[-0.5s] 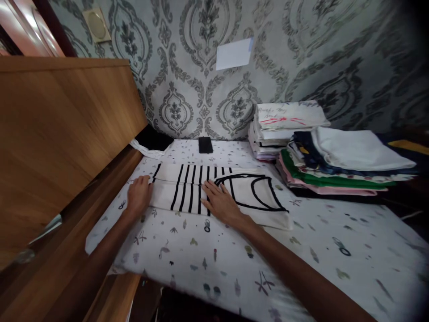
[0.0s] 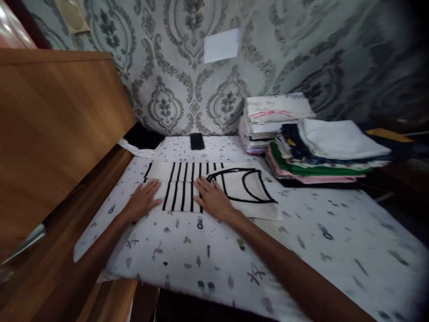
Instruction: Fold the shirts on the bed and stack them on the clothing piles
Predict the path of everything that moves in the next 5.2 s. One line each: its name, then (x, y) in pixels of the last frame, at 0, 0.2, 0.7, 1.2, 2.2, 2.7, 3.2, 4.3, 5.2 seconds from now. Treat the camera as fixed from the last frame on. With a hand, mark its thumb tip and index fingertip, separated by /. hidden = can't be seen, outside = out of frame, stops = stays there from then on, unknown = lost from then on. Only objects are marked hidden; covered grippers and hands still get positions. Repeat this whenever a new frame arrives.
left hand: (159, 199)/(160, 184) (153, 197)/(154, 184) (222, 216)/(227, 202) (267, 229)/(271, 213) (265, 179)/(258, 166) (194, 178)/(192, 166) (171, 172)/(169, 163) (141, 193)/(135, 195) (231, 161)/(231, 160)
right hand: (193, 196)/(192, 183) (199, 199)/(195, 186) (281, 208)/(283, 217) (280, 211)/(283, 220) (257, 207)/(257, 192) (252, 204)/(249, 189) (192, 187)/(195, 175) (199, 186)/(196, 176) (285, 205)/(281, 201)

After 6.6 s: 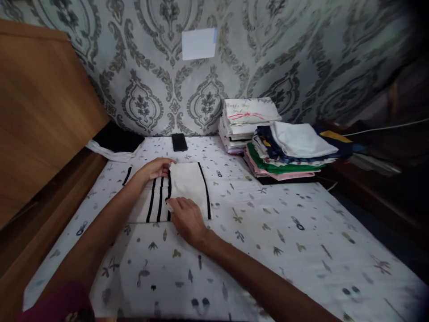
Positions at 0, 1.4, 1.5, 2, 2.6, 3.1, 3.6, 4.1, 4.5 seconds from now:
left hand: (174, 164)/(175, 164) (175, 162)/(174, 162) (183, 160)/(183, 162) (196, 163)/(192, 164) (198, 165)/(198, 162) (189, 215)/(190, 197) (162, 208)/(160, 195) (161, 203)/(159, 192) (186, 180)/(180, 167)
right hand: (176, 209)/(168, 208) (172, 220)/(164, 208) (188, 219)/(182, 203) (210, 216)/(205, 211) (209, 218)/(206, 216) (177, 168)/(169, 163) (169, 163)/(166, 164) (165, 164)/(163, 158) (195, 158)/(190, 156)

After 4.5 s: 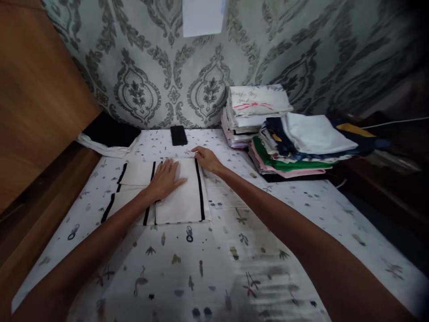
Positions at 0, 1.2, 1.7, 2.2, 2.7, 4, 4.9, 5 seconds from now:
white top with black stripes: (163, 191) (164, 191) (163, 193) (159, 192) (161, 195) (147, 194) (120, 191) (124, 189)
left hand: (186, 178)/(180, 163) (202, 186)/(198, 169) (201, 186)/(198, 170) (191, 214)/(190, 193) (162, 218)/(160, 210) (154, 163)/(160, 160) unknown
right hand: (196, 154)/(190, 152) (208, 176)/(207, 180) (215, 220)/(215, 225) (206, 197)/(205, 188) (204, 194)/(204, 182) (164, 172)/(162, 160) (112, 200)/(108, 184) (112, 214)/(106, 199)

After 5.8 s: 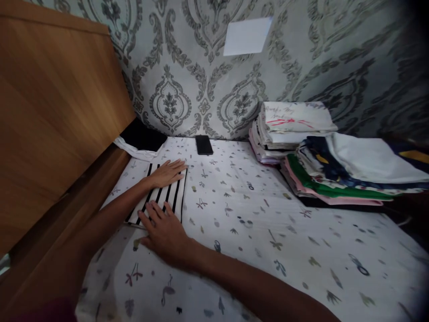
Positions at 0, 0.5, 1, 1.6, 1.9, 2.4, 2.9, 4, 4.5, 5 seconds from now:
white top with black stripes: (160, 194) (160, 194) (158, 198) (161, 197) (221, 203) (236, 233) (234, 227) (231, 234) (257, 241) (359, 107)
left hand: (182, 175)/(187, 167) (150, 212)/(152, 192) (151, 182)/(152, 168) (160, 171)/(159, 168) (187, 204)/(185, 192) (217, 224)/(206, 199) (265, 261)/(267, 235) (213, 206)/(206, 196) (231, 222)/(221, 202) (314, 97)/(312, 89)
right hand: (137, 241)/(137, 213) (167, 185)/(162, 177) (182, 193)/(184, 186) (179, 210)/(177, 207) (257, 196)/(257, 190) (279, 220)/(276, 215) (274, 210)/(268, 209) (270, 226)/(270, 219) (292, 228)/(285, 220) (427, 95)/(416, 86)

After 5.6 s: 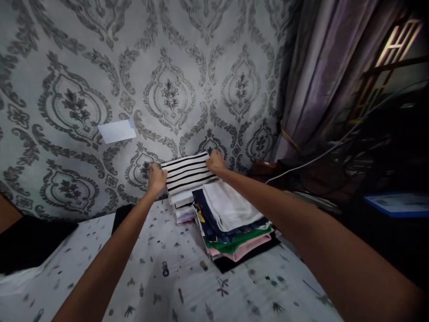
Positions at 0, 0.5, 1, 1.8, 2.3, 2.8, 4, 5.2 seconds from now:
black sleeveless top: (34, 243) (34, 243) (23, 245) outside outside outside outside hidden
left hand: (168, 170)/(162, 163) (195, 182)/(189, 171) (75, 238)/(79, 227) outside unknown
right hand: (207, 159)/(207, 154) (194, 173)/(193, 172) (188, 165)/(192, 166) outside outside outside outside outside

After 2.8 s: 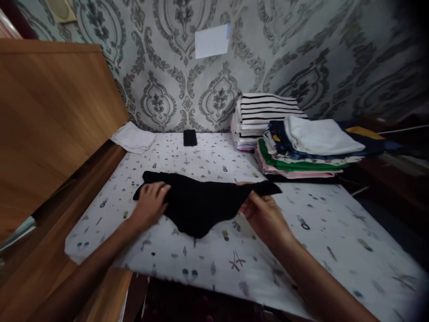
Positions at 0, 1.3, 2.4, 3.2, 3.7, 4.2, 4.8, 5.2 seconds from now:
black sleeveless top: (200, 202) (203, 195) (199, 204) (203, 203) (205, 193) (195, 195) (195, 195) (194, 198)
left hand: (167, 203)/(172, 195) (121, 159)/(119, 159) (166, 231)/(171, 229) (178, 164)/(181, 164) (205, 190)/(209, 176) (147, 169)/(147, 164) (131, 207)/(143, 197) (178, 246)/(181, 253)
right hand: (243, 189)/(235, 190) (295, 123)/(285, 130) (267, 226)/(273, 233) (227, 166)/(223, 161) (231, 157)/(229, 155) (214, 174)/(212, 167) (193, 259)/(180, 249) (257, 227)/(257, 223)

